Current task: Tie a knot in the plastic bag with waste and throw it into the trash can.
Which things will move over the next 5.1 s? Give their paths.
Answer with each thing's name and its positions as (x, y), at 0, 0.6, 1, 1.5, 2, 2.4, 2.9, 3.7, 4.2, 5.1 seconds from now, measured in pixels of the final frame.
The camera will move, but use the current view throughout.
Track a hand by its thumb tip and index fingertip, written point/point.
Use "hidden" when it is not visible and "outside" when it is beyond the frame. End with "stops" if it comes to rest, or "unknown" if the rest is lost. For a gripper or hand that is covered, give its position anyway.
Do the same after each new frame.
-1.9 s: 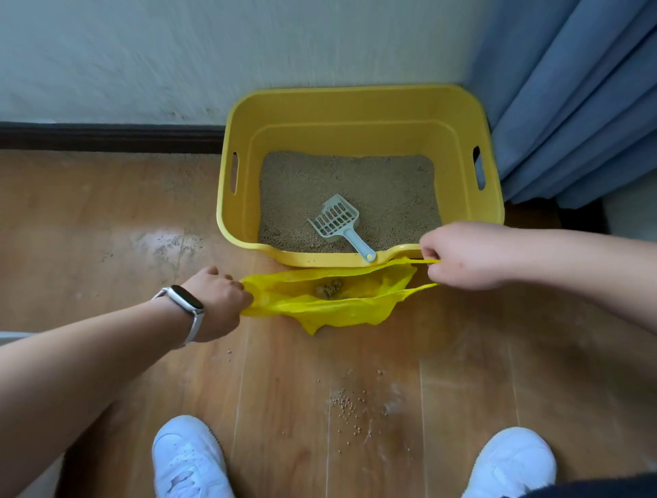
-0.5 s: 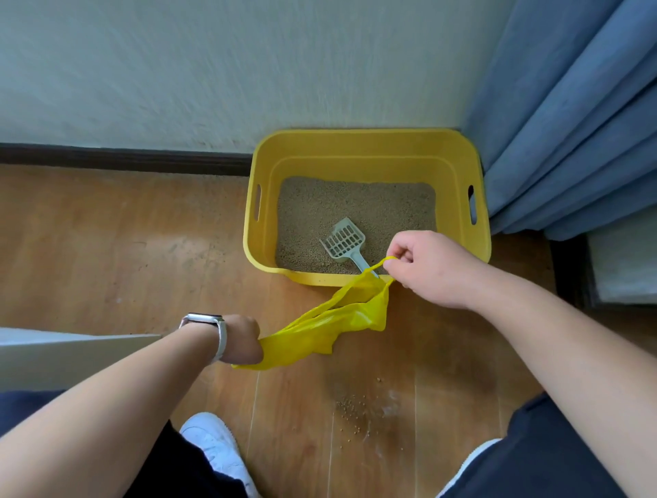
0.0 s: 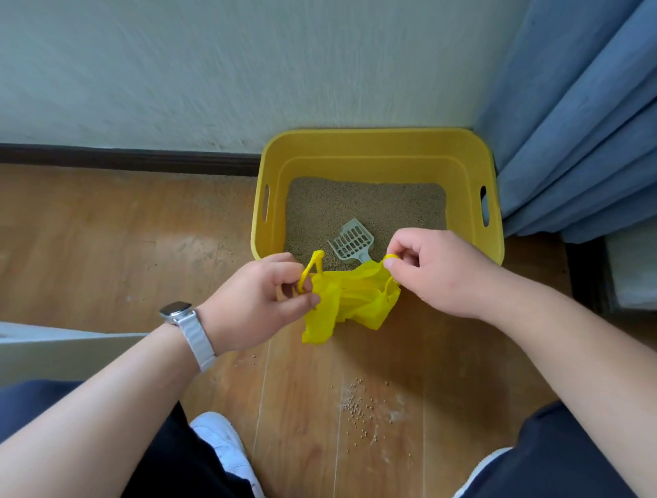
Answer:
yellow plastic bag: (347, 297) (358, 293) (344, 297) (344, 294) (340, 302) (331, 299) (346, 299) (358, 295) (332, 280) (346, 245)
left hand: (318, 296)/(307, 301) (370, 254)/(380, 263) (355, 239)/(362, 254) (345, 225)/(346, 218) (288, 290)/(272, 298) (321, 245)/(321, 264) (355, 241)/(376, 260) (340, 233)/(340, 246) (333, 212)/(343, 222) (262, 198)/(271, 214)
right hand: (385, 258)/(393, 268) (370, 231)/(366, 236) (355, 246)/(350, 236) (372, 261)/(365, 265) (357, 245)/(370, 249) (351, 255)/(344, 264) (375, 208)/(370, 205) (357, 253)/(348, 262) (341, 248)/(345, 231) (443, 208)/(442, 211)

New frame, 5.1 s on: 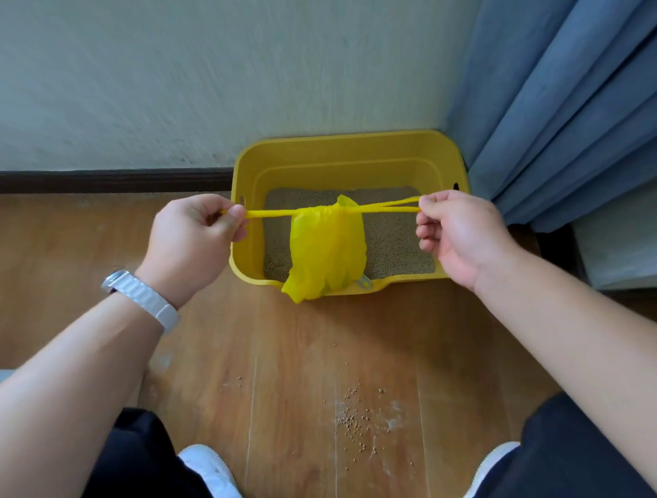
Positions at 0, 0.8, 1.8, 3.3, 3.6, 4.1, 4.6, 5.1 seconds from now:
yellow plastic bag: (327, 246) (345, 240) (363, 164) hidden hidden hidden hidden hidden
left hand: (236, 203)/(247, 220) (344, 148)/(352, 166) (402, 26)/(406, 9) unknown
right hand: (421, 203)/(420, 204) (354, 149)/(359, 156) (351, 217)/(354, 170) unknown

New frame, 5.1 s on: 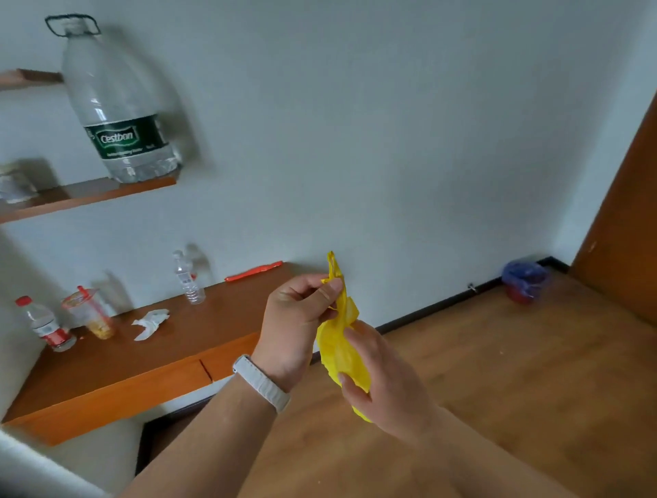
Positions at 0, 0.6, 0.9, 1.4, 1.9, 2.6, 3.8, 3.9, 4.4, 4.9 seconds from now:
yellow plastic bag: (341, 349) (426, 296) (446, 251) (497, 230) (576, 205) (592, 190) (586, 179) (586, 184) (566, 227) (540, 269)
left hand: (341, 281)/(341, 288) (450, 227)/(452, 226) (464, 194)/(465, 190) (526, 173)/(529, 171) (615, 151)/(618, 150) (621, 141)/(623, 144) (610, 146)/(611, 146) (611, 150)/(610, 151) (577, 199)/(580, 198) (545, 250)/(546, 247)
right hand: (338, 375)/(346, 322) (424, 285)/(436, 260) (440, 244)/(453, 224) (497, 217)/(509, 203) (580, 195)/(587, 182) (598, 177)/(604, 169) (592, 172)/(593, 165) (592, 179)/(591, 172) (571, 221)/(567, 216) (550, 262)/(547, 261)

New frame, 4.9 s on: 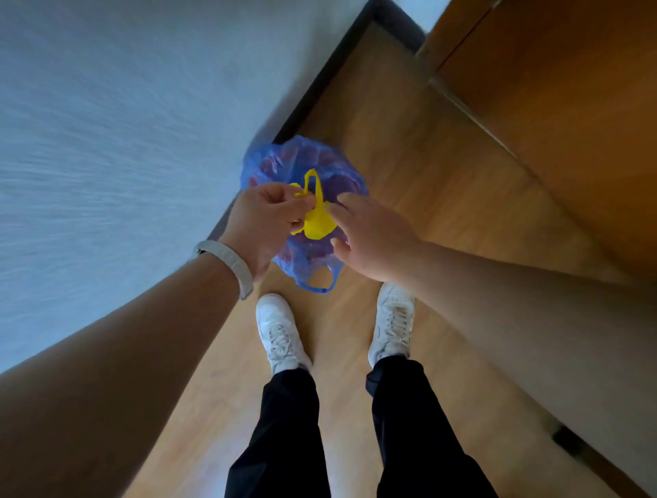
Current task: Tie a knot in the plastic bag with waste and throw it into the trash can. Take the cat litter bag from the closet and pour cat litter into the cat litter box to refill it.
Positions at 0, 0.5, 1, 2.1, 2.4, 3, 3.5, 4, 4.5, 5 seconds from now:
left hand: (310, 204)/(307, 208) (280, 248)/(276, 212) (228, 294)/(222, 145) unknown
right hand: (336, 239)/(329, 212) (353, 244)/(358, 227) (510, 223)/(500, 92) unknown

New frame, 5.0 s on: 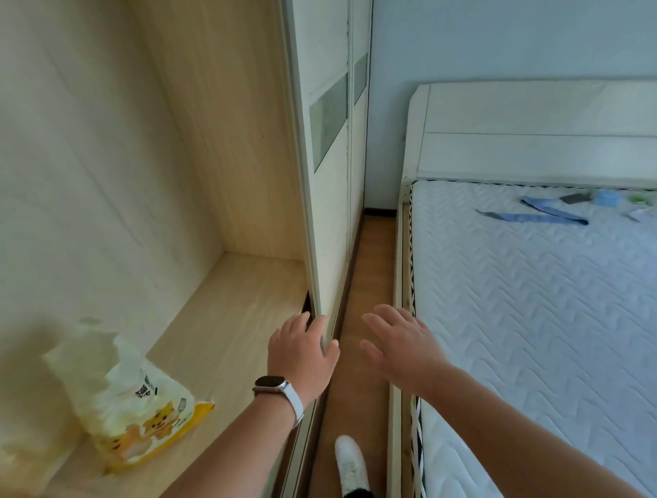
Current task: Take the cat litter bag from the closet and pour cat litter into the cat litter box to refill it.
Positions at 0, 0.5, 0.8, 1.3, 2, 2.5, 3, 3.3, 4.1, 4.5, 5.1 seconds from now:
white and yellow cat litter bag: (128, 402) (128, 402) (128, 402) (128, 402) (121, 394) (118, 399) (148, 381) (179, 373) (234, 373) (249, 425) outside
left hand: (333, 338)/(323, 315) (265, 263)/(254, 254) (194, 266)/(175, 264) (83, 335)/(42, 348) (85, 403)/(90, 403) (80, 400)/(91, 404) (79, 368)/(93, 372) (107, 350)/(117, 362) (174, 350)/(186, 366) (201, 392)/(203, 420) outside
right hand: (361, 338)/(361, 312) (291, 246)/(286, 236) (231, 239)/(225, 238) (132, 290)/(123, 284) (60, 343)/(81, 347) (105, 355)/(99, 359) (100, 341)/(108, 337) (127, 325)/(135, 325) (200, 321)/(208, 323) (227, 374)/(237, 373) outside

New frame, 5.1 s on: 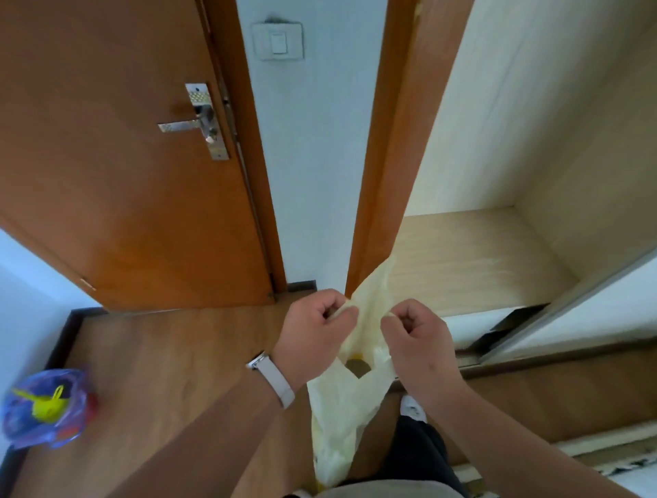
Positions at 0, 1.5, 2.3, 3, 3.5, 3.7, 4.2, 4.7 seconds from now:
white and yellow cat litter bag: (349, 375) outside hidden hidden hidden hidden hidden hidden
left hand: (355, 305)/(348, 329) outside unknown
right hand: (388, 321)/(389, 333) outside unknown

